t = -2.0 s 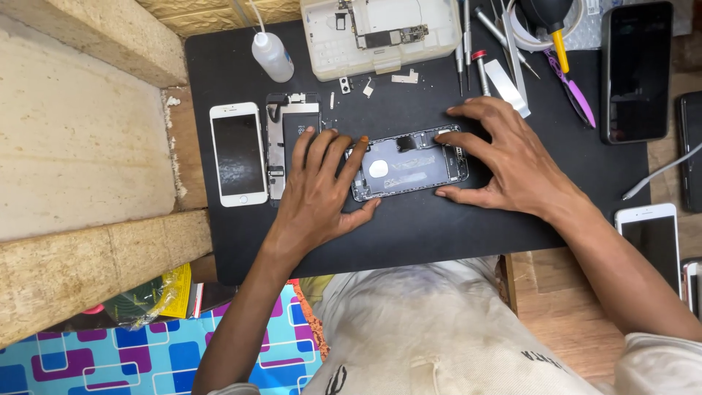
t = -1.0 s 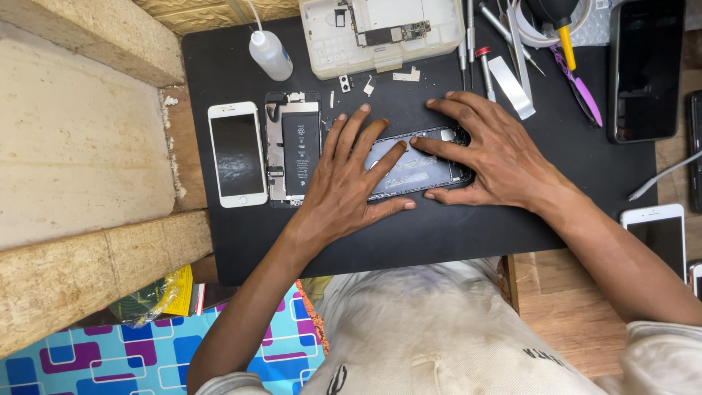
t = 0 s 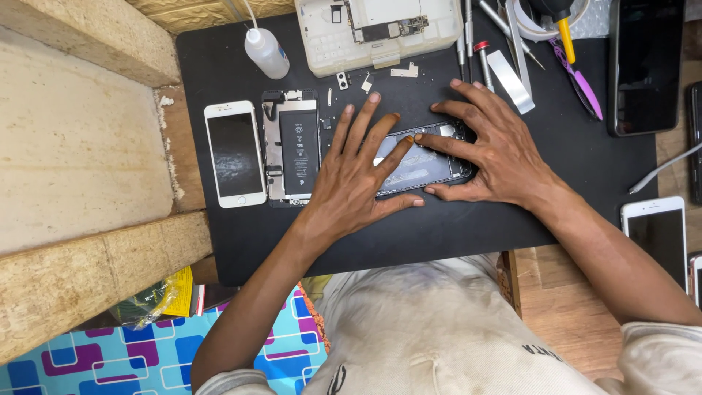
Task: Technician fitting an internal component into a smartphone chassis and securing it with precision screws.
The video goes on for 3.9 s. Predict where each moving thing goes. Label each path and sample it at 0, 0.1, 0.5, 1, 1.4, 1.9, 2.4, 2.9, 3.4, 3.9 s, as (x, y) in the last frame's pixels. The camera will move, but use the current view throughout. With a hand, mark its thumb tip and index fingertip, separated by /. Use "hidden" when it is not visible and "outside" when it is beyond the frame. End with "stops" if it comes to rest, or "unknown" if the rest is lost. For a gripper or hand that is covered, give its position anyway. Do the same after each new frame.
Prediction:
left hand: (426, 201)/(407, 142) (425, 199)/(408, 143) (413, 172)/(398, 145) (413, 179)/(399, 144) (414, 181)/(403, 143) (414, 180)/(403, 144) (417, 181)/(404, 141) (424, 183)/(408, 139) (428, 191)/(412, 143) (432, 190)/(414, 137)
right hand: (424, 188)/(422, 142) (425, 188)/(422, 142) (422, 188)/(424, 142) (424, 185)/(425, 143) (425, 190)/(415, 144) (427, 192)/(419, 144) (427, 192)/(423, 144) (429, 190)/(421, 138) (447, 189)/(451, 127) (455, 188)/(455, 156)

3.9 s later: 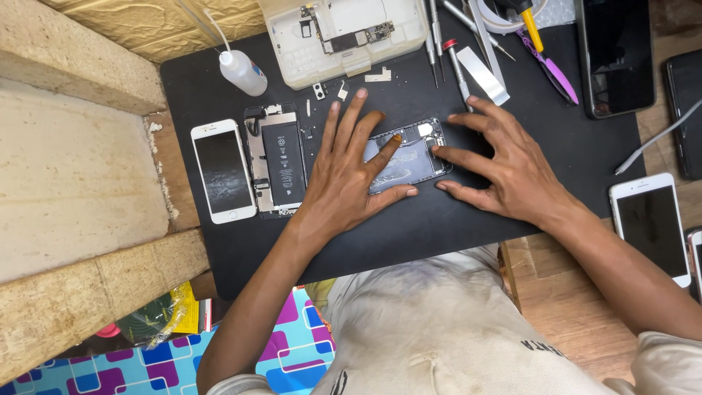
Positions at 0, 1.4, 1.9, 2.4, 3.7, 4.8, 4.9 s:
left hand: (417, 190)/(397, 140) (403, 181)/(390, 143) (392, 171)/(378, 149) (397, 181)/(380, 148) (400, 186)/(377, 147) (408, 195)/(379, 148) (409, 195)/(378, 148)
right hand: (443, 186)/(439, 155) (444, 180)/(442, 160) (445, 181)/(440, 161) (440, 184)/(437, 158) (392, 159)/(394, 150) (396, 158)/(398, 141) (396, 158)/(399, 142)

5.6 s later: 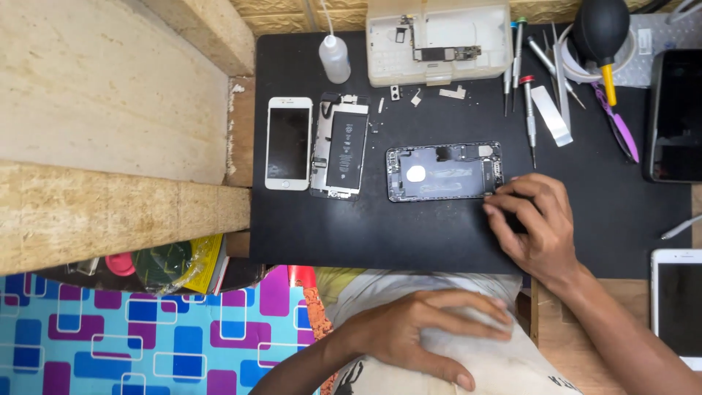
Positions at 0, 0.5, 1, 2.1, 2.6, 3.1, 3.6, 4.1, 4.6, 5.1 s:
phone logic board: (441, 54) (441, 54) (443, 51) (444, 114) (450, 125) (467, 133) (433, 151) (434, 156) stops
left hand: (464, 390)/(504, 340) (449, 276)/(462, 238) (413, 76)/(415, 49) (425, 115)/(424, 91) (427, 118)/(436, 113) (407, 132)/(427, 107) (402, 130)/(410, 121) (404, 141)/(406, 134) (400, 144)/(402, 143) (395, 153)/(403, 149)
right hand: (490, 205)/(492, 200) (490, 207)/(495, 197) (459, 65)/(458, 36) (456, 119)/(472, 114) (476, 124)/(465, 122) (481, 142)/(480, 123) (443, 160)/(441, 149) (445, 167)/(444, 156) stops

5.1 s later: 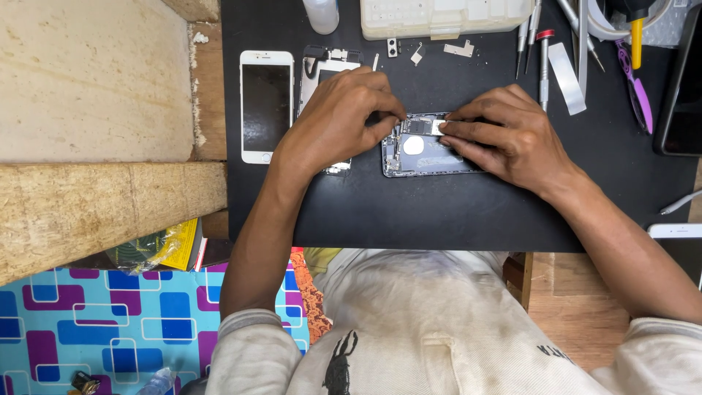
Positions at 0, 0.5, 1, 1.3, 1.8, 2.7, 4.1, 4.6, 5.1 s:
left hand: (390, 123)/(399, 118) (383, 127)/(393, 125) (381, 129)/(390, 126) (379, 128)/(392, 126) (383, 137)/(393, 130) (386, 140)/(393, 135) (383, 123)/(388, 121) (404, 127)/(400, 117) (428, 133)/(429, 115)
right hand: (449, 143)/(444, 132) (449, 141)/(447, 131) (453, 143)/(446, 131) (450, 143)/(445, 132) (450, 140)/(445, 128) (451, 140)/(444, 129) (441, 136)/(440, 125) (441, 134)/(440, 121) (488, 141)/(489, 133)

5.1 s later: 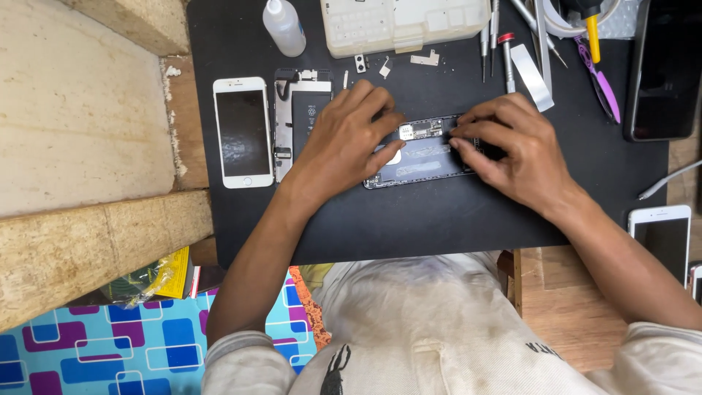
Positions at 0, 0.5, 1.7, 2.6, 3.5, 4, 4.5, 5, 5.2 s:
phone logic board: (407, 132) (406, 130) (403, 132) (391, 132) (400, 136) (401, 135) (403, 135) (382, 135) (379, 135)
left hand: (398, 142)/(397, 125) (398, 139)/(396, 126) (388, 144)/(393, 111) (378, 148)/(386, 117) (377, 148)/(382, 118) (380, 149)/(383, 120) (375, 141)/(378, 124) (371, 146)/(375, 120) (372, 148)/(376, 120)
right hand: (458, 144)/(458, 136) (437, 154)/(435, 147) (438, 138)/(434, 132) (398, 134)/(400, 126) (423, 144)/(426, 137) (427, 143)/(428, 123) (426, 140)/(424, 123) (395, 138)/(393, 132) (393, 137)/(397, 131)

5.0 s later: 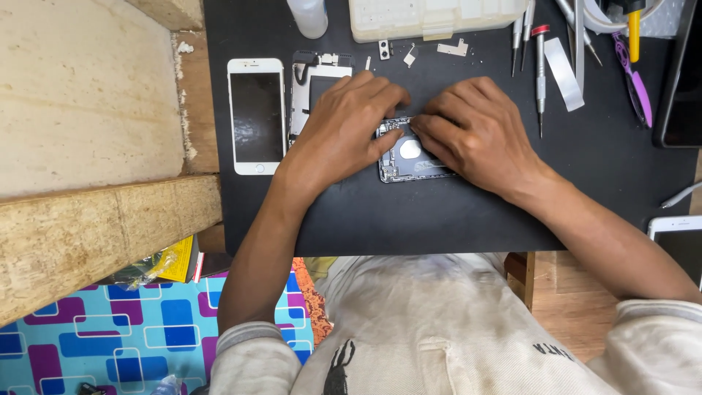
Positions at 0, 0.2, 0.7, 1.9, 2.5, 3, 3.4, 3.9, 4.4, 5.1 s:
open dark smartphone chassis: (434, 148) (435, 148) (436, 148) (437, 143) (439, 147) (442, 146) (443, 147) (443, 147) (437, 146) (449, 146)
phone logic board: (406, 124) (403, 124) (401, 124) (423, 122) (427, 127) (431, 123) (431, 123) (431, 124) (426, 124) (434, 123)
left hand: (394, 135)/(401, 108) (394, 137)/(402, 107) (390, 136)/(403, 102) (389, 133)/(395, 107) (411, 138)/(417, 110) (415, 133)/(423, 122) (414, 133)/(421, 127) (413, 133)/(417, 128) (409, 134)/(412, 131) (410, 135)/(414, 123)

